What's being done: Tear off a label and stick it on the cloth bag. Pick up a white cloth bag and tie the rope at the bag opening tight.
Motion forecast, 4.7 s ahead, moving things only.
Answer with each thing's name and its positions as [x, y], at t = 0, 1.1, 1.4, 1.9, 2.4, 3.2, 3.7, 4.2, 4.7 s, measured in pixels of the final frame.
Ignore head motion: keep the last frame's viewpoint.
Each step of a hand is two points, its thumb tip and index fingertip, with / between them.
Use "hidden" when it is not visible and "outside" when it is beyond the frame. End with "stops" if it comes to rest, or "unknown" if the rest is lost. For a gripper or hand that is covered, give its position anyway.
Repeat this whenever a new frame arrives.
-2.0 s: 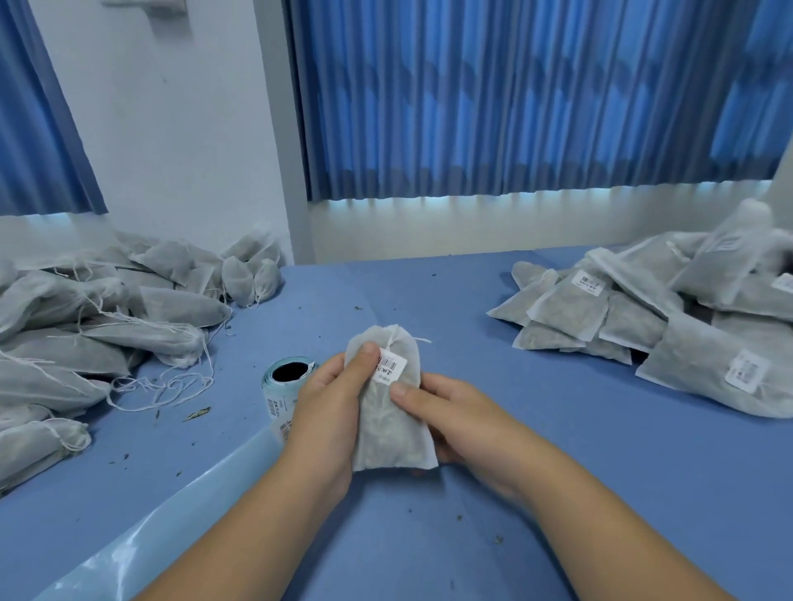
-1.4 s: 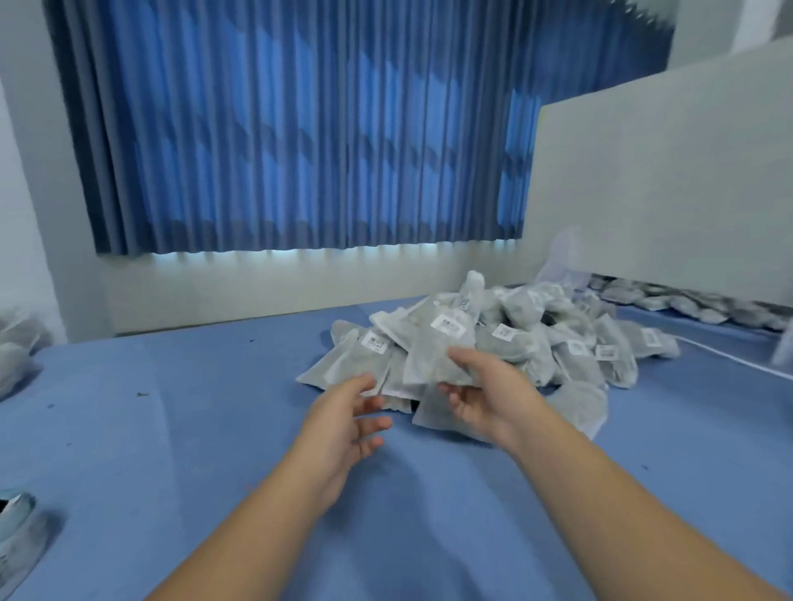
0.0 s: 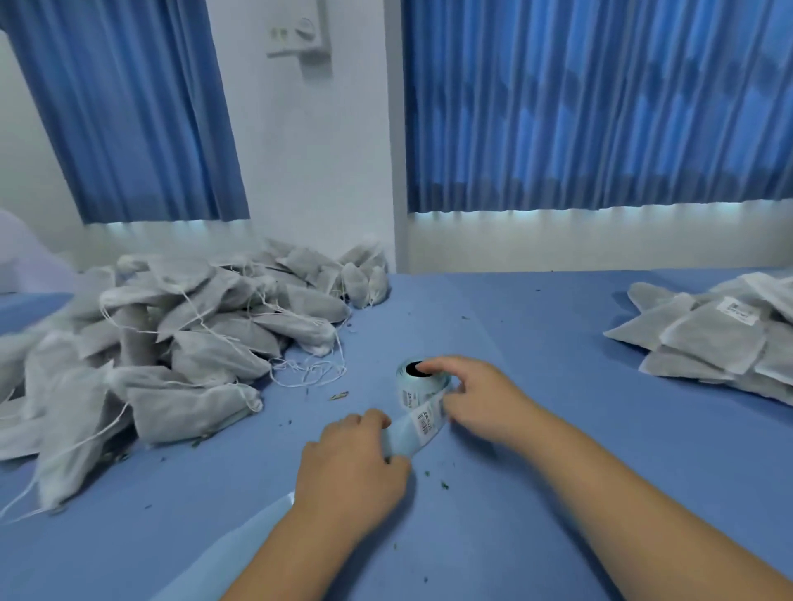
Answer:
label roll with blue backing strip: [423, 387] [408, 394] [409, 389] [424, 370] stops
white drawstring cloth bag: [192, 410] [195, 390] [216, 378] [430, 302] [471, 365] [496, 388] [511, 385] [471, 448] [457, 479]
left hand: [393, 441]/[390, 414] [209, 402]/[205, 378] [207, 387]/[211, 359] [420, 302]/[426, 290] [456, 329]/[453, 316] [495, 360]/[491, 368] [554, 382]/[541, 383] [521, 375]/[524, 381] [569, 378]/[562, 399]
right hand: [453, 401]/[413, 370] [403, 402]/[383, 370] [407, 397]/[388, 367] [461, 308]/[438, 308] [485, 344]/[467, 344] [531, 353]/[524, 368] [571, 361]/[587, 376] [574, 350]/[580, 364] [590, 339]/[641, 347]

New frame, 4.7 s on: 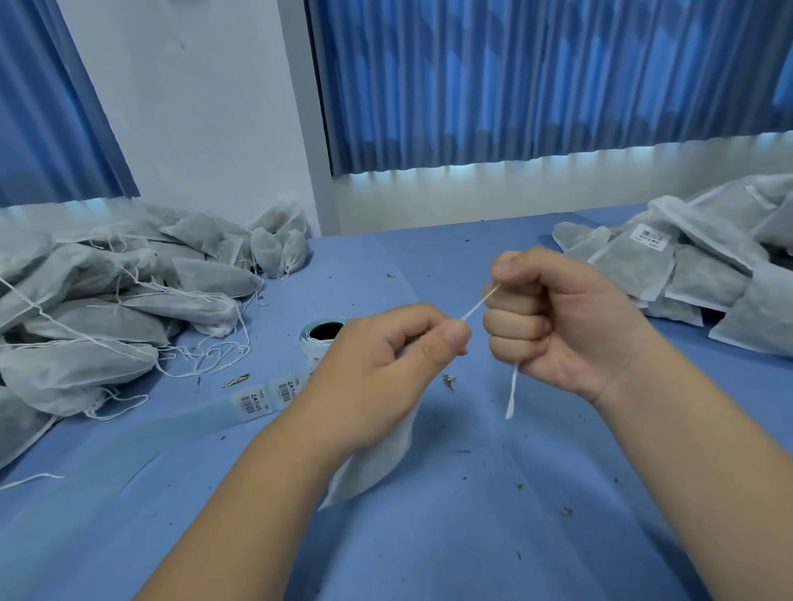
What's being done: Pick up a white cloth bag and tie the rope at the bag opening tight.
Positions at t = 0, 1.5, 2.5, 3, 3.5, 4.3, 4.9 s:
white drawstring cloth bag: [375, 452] [356, 500] [362, 495] [358, 492] [365, 477] [367, 471] [363, 482]
left hand: [466, 325]/[466, 351] [435, 355]/[432, 378] [422, 347]/[418, 368] [429, 356]/[431, 378] [429, 348]/[424, 367] [426, 335]/[416, 362] [438, 361]/[434, 371]
right hand: [493, 276]/[549, 278] [425, 348]/[431, 362] [433, 350]/[408, 324] [435, 365]/[412, 331] [445, 357]/[423, 329] [416, 347]/[420, 322] [439, 352]/[426, 326]

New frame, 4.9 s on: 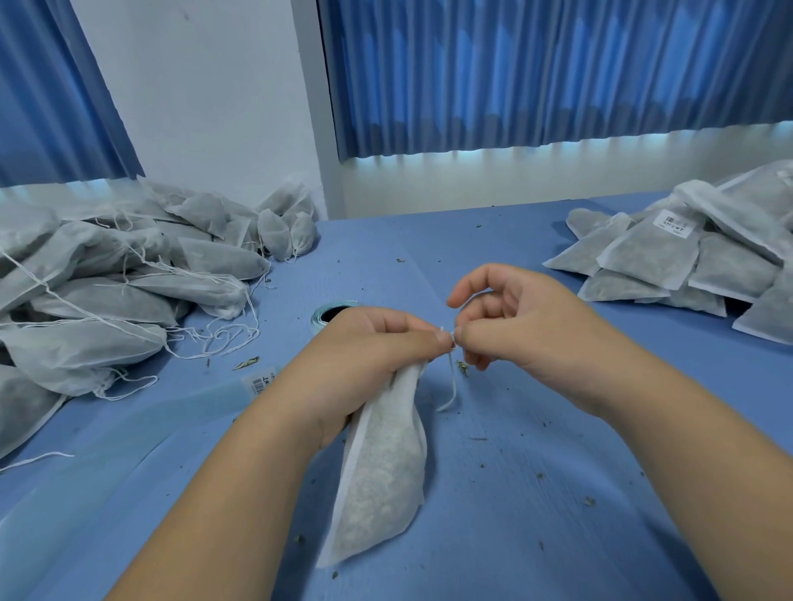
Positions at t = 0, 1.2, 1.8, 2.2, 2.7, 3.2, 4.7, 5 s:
white drawstring cloth bag: [380, 468] [379, 450] [380, 465] [383, 463] [388, 476] [413, 468] [397, 462] [396, 456]
left hand: [461, 347]/[454, 357] [443, 313]/[436, 334] [438, 313]/[441, 353] [441, 307]/[443, 341] [445, 314]/[437, 352] [435, 306]/[435, 345] [462, 318]/[463, 335] [443, 323]/[448, 335]
right hand: [459, 338]/[446, 311] [441, 331]/[440, 347] [439, 340]/[442, 356] [435, 345]/[439, 356] [432, 339]/[435, 355] [432, 329]/[445, 339] [463, 309]/[477, 319] [474, 300]/[483, 311]

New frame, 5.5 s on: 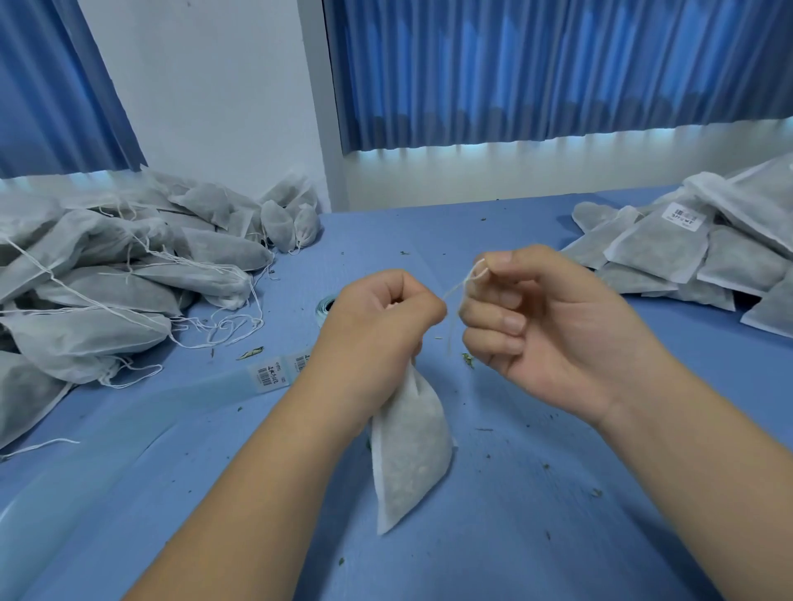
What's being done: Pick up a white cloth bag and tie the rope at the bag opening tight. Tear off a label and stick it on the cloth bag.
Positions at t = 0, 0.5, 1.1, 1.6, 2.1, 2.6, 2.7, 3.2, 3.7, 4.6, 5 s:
white drawstring cloth bag: [410, 440] [403, 436] [411, 437] [502, 443] [444, 372] [437, 358] [426, 361] [200, 418] [193, 439] stops
left hand: [440, 312]/[435, 324] [424, 305]/[419, 321] [455, 310]/[451, 327] [552, 381]/[527, 409] [423, 301]/[420, 328] [440, 317]/[447, 335] [431, 317]/[431, 335] [186, 374]/[194, 378] [167, 397]/[177, 397] [147, 408]/[163, 419] [163, 397]/[178, 398]
right hand: [483, 271]/[496, 284] [476, 292]/[489, 304] [498, 292]/[556, 286] [552, 221]/[598, 236] [434, 335]/[463, 334] [451, 334]/[431, 335] [445, 332]/[425, 332] [311, 371]/[291, 343] [255, 382]/[244, 342] [294, 392]/[282, 360] [315, 374]/[305, 337]

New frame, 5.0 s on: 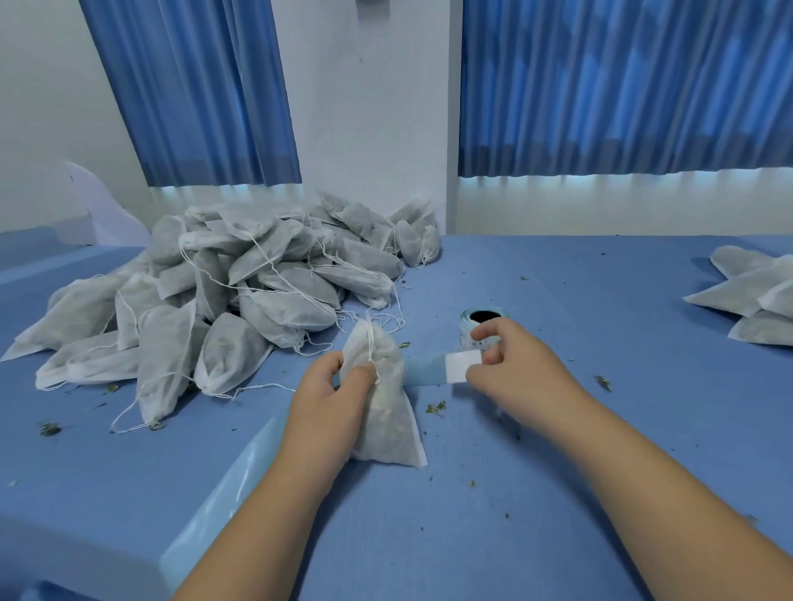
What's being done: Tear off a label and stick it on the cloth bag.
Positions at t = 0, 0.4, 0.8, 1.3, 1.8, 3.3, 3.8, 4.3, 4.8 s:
white drawstring cloth bag: [384, 403] [484, 393] [573, 399] [574, 398] [562, 382] [679, 331] outside hidden hidden
left hand: [367, 364]/[373, 368] [483, 342]/[486, 348] [607, 364]/[594, 363] [586, 359]/[610, 364] [578, 330]/[599, 344] [662, 272]/[668, 296] outside outside [559, 261]/[576, 262]
right hand: [472, 368]/[466, 337] [542, 331]/[515, 284] [614, 325]/[616, 289] [617, 329]/[596, 323] [616, 353]/[575, 341] [718, 302]/[678, 316] outside outside [586, 271]/[577, 269]

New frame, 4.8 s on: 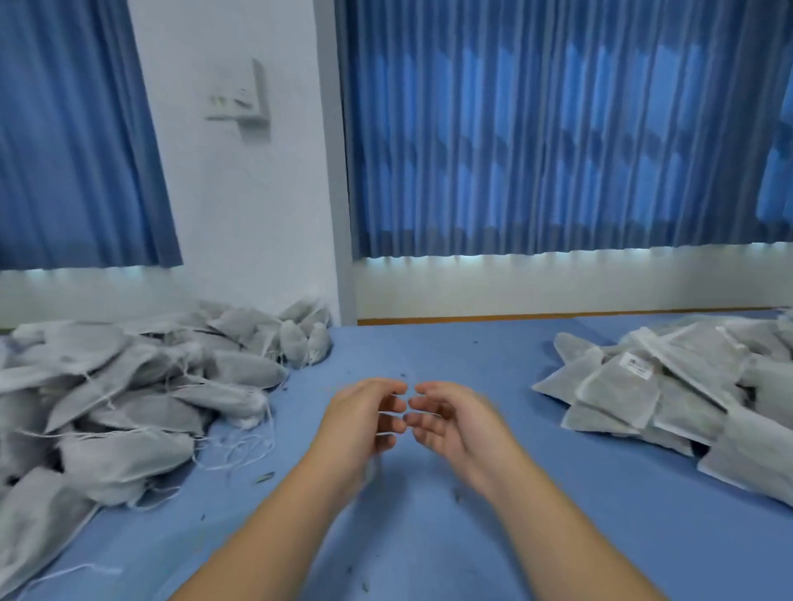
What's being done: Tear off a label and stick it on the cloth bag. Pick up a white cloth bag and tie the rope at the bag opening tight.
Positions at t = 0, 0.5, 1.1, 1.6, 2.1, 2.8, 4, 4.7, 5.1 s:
white drawstring cloth bag: [226, 399] [222, 401] [235, 398] [323, 346] [425, 374] [440, 435] [407, 549] [390, 581] [397, 586]
left hand: [394, 389]/[406, 389] [214, 432]/[223, 424] [224, 419]/[228, 404] [306, 372]/[323, 342] [408, 415]/[433, 389] [439, 439]/[447, 407] [437, 422]/[459, 423] [457, 469]/[457, 495] [440, 460]/[436, 473]
right hand: [422, 392]/[414, 391] [342, 442]/[334, 437] [342, 437]/[336, 437] [378, 401]/[376, 387] [451, 372]/[431, 386] [452, 428]/[461, 455] [450, 447]/[444, 467] [447, 451]/[448, 466] [468, 443]/[459, 431]

